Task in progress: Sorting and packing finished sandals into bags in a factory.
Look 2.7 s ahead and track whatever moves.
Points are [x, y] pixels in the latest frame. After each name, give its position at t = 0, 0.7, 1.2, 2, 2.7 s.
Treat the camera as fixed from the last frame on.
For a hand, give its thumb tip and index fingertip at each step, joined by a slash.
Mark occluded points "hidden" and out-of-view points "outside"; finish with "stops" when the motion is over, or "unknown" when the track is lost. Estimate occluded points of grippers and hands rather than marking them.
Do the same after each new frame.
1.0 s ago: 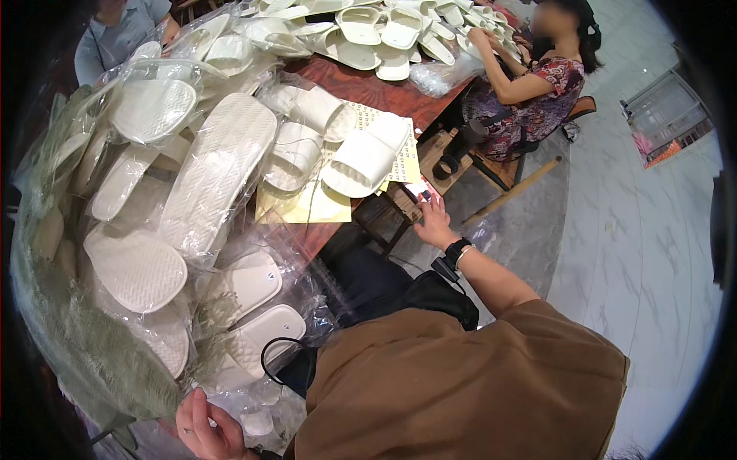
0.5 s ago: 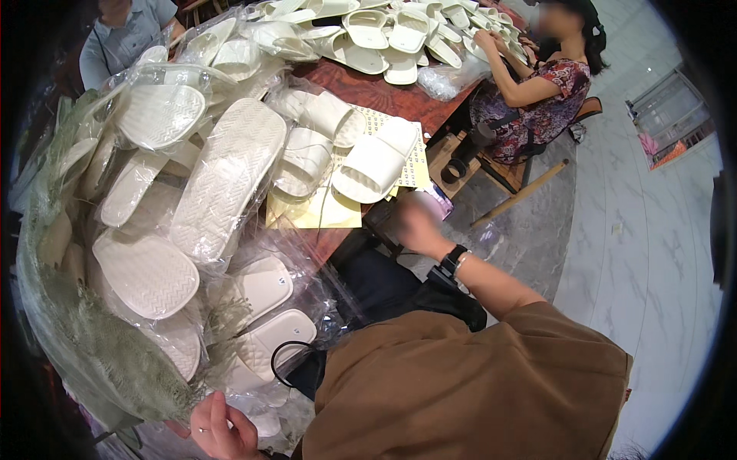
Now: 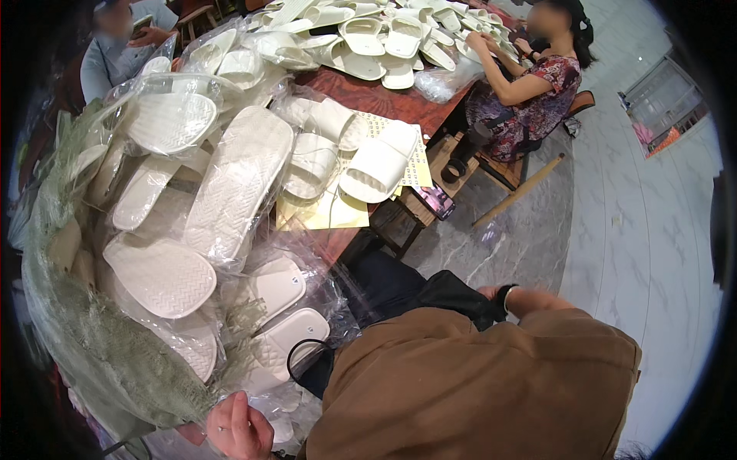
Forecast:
left hand: [242, 411]/[238, 396] [233, 384]/[233, 373] [235, 390]/[236, 377] [265, 392]/[259, 377] [278, 334]/[275, 302]
right hand: [468, 306]/[463, 312] [462, 360]/[461, 362] [487, 352]/[487, 352] [432, 304]/[427, 295] [294, 339]/[270, 313]

